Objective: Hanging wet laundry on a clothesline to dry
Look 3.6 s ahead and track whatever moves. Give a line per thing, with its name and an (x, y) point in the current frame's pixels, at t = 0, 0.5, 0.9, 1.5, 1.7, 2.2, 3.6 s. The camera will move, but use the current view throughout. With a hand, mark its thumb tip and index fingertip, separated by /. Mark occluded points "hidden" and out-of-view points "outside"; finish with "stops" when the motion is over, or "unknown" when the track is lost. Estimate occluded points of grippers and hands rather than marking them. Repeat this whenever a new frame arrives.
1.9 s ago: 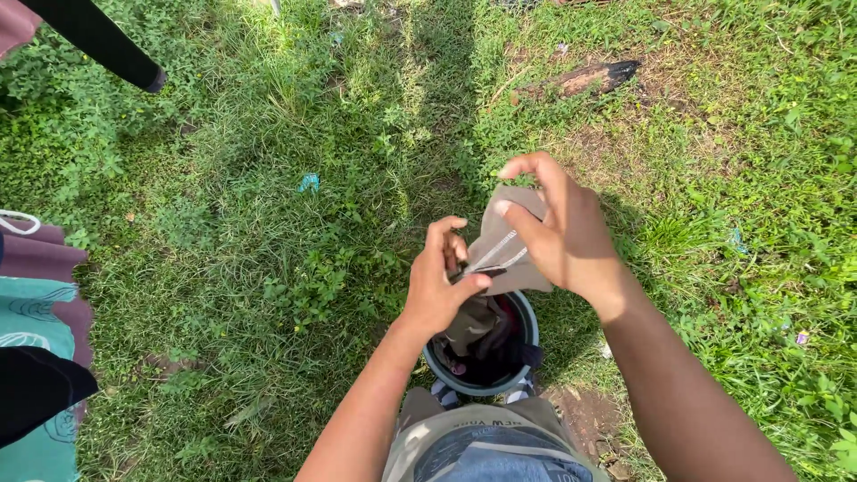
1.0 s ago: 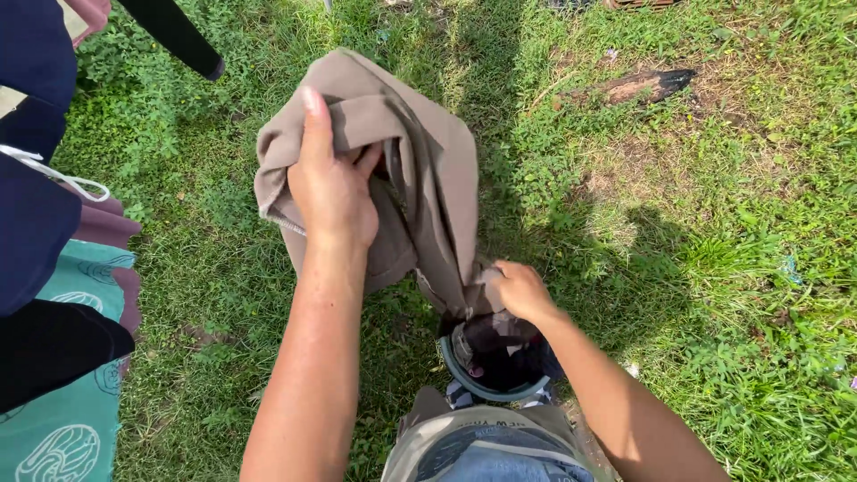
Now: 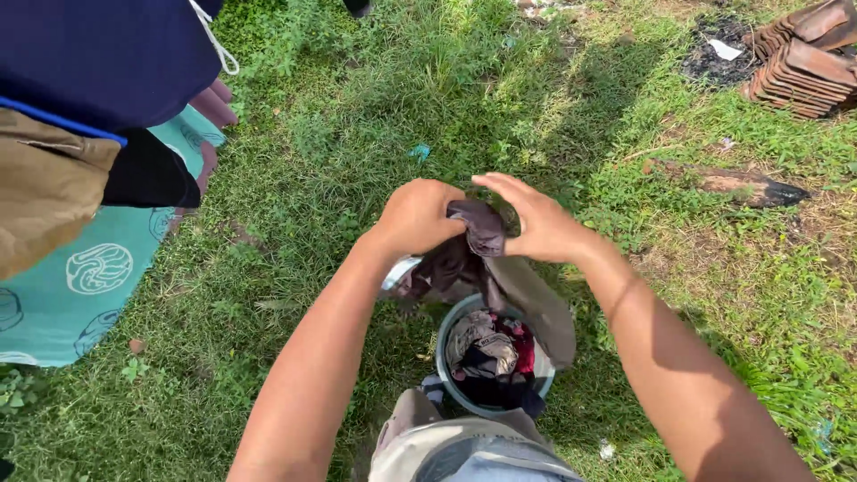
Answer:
taupe brown trousers: (479, 257) (470, 301) (449, 318) (324, 365) (271, 404) (180, 463) outside
left hand: (464, 227)/(453, 223) (462, 328)/(431, 266) (322, 296)/(330, 293) (195, 324)/(208, 338) (11, 427)/(45, 431) outside outside
right hand: (477, 249)/(483, 194) (485, 250)/(480, 245) (531, 221)/(524, 195) (405, 287)/(397, 262) (355, 284)/(372, 270) (277, 222)/(235, 221) (80, 373)/(57, 374)

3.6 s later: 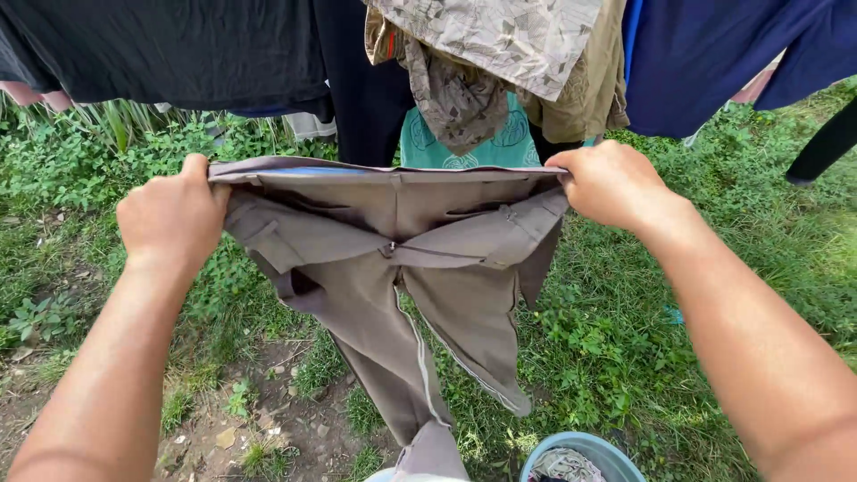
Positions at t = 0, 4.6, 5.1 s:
taupe brown trousers: (399, 261) hidden (283, 13)

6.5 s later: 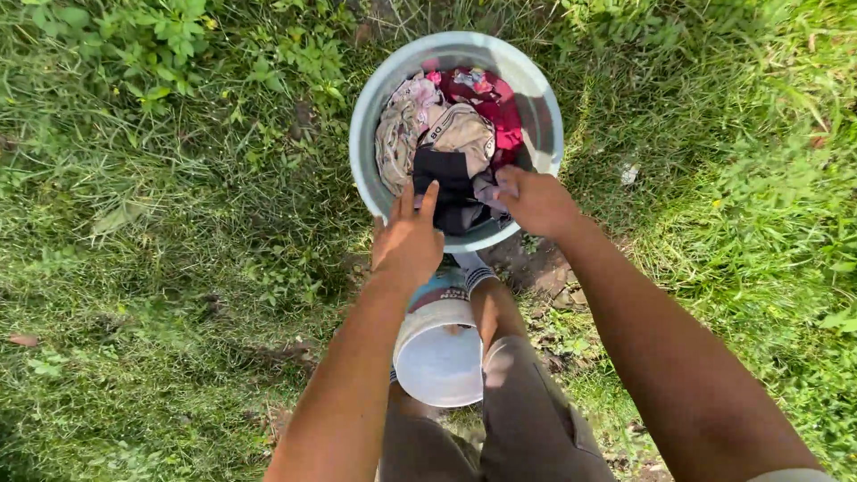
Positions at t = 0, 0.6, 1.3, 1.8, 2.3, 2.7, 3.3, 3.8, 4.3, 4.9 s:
maroon floral shorts: (474, 88) (474, 88) (435, 143) (466, 164) (483, 257) (417, 416) outside outside outside outside
left hand: (438, 235)/(432, 184) (417, 180)/(411, 140) (407, 155)/(444, 161) (399, 200)/(398, 197) (518, 324)/(493, 232) outside outside outside outside outside
right hand: (503, 193)/(501, 173) (480, 123)/(502, 82) (426, 233)/(432, 243) (532, 175)/(522, 161) (550, 357)/(546, 179) (621, 254)/(602, 183) unknown

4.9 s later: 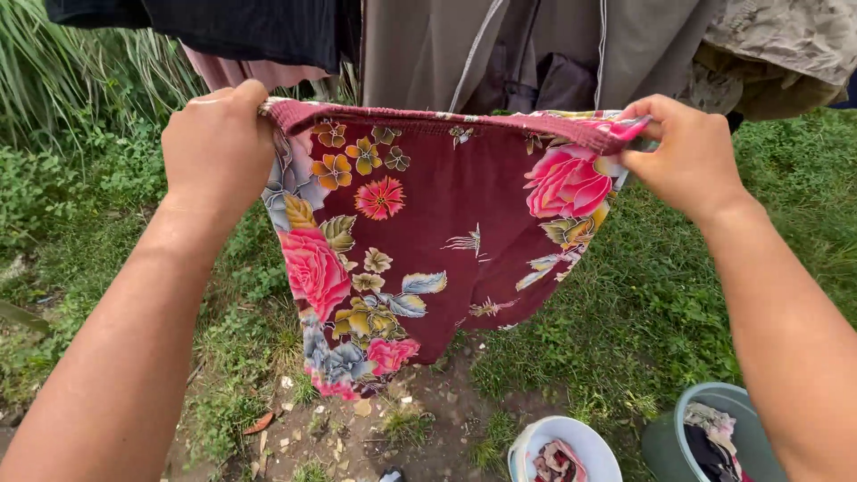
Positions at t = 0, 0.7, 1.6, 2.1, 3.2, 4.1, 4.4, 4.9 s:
maroon floral shorts: (428, 228) (354, 173) (515, 295) (552, 301) (595, 305) (586, 296) (606, 330) (584, 313)
left hand: (256, 119)/(249, 122) (240, 58)/(245, 64) (483, 245)/(489, 249) (544, 242)/(535, 241) (602, 257)/(608, 262) (552, 216)/(551, 207) (607, 312)/(606, 303) (630, 251)/(627, 265)
right hand: (622, 159)/(621, 123) (491, 103)/(505, 106) (543, 239)/(533, 241) (599, 269)/(574, 264) (644, 298)/(647, 294) (650, 292)/(645, 285) (648, 275)/(642, 271) (600, 315)/(597, 315)

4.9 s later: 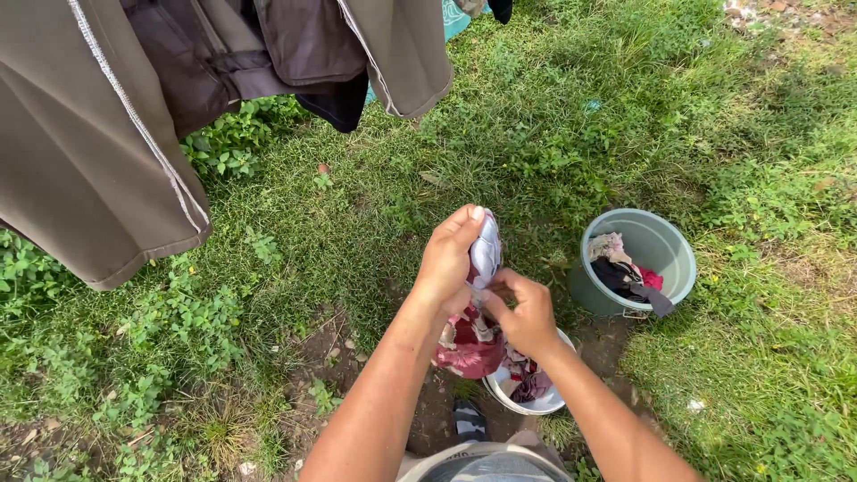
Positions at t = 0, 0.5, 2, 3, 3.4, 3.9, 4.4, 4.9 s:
maroon floral shorts: (473, 301) (449, 287) (465, 317) (541, 282) (533, 249) (534, 272) (534, 286) (548, 236)
left hand: (481, 213)/(486, 233) (407, 241)/(410, 246) (496, 248)/(478, 274) (493, 257)/(487, 268) (471, 206)/(468, 224) (508, 250)/(488, 248) (551, 244)/(560, 232) (442, 260)/(454, 249)
right hand: (488, 286)/(485, 284) (516, 245)/(510, 251) (490, 278)/(495, 230) (591, 204)/(586, 196) (639, 176)/(617, 182) (497, 202)/(517, 218) (538, 247)/(537, 226) (608, 147)/(602, 150)

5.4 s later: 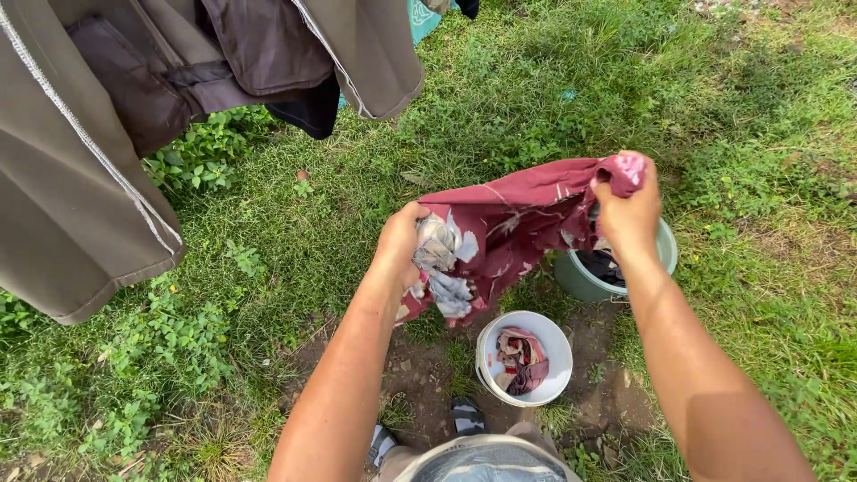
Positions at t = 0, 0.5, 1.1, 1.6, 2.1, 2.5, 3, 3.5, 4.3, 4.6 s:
maroon floral shorts: (502, 234) (453, 288) (471, 274) (472, 259) (492, 269) (461, 285) (424, 287) (403, 265) (456, 289) (447, 278)
left hand: (433, 212)/(438, 219) (466, 239)/(474, 219) (417, 238)/(401, 219) (417, 240)/(406, 217) (438, 213)/(443, 221) (458, 195)/(464, 197) (409, 203)/(410, 205) (347, 211)/(349, 211) (411, 258)/(406, 252) (402, 235)/(415, 235)
right hand: (593, 183)/(624, 162) (489, 258)/(487, 258) (479, 213)/(476, 219) (508, 212)/(507, 219) (537, 183)/(537, 190) (471, 280)/(468, 275) (433, 270)/(430, 260) (466, 213)/(465, 209) (436, 236)/(428, 224) (451, 208)/(440, 203)

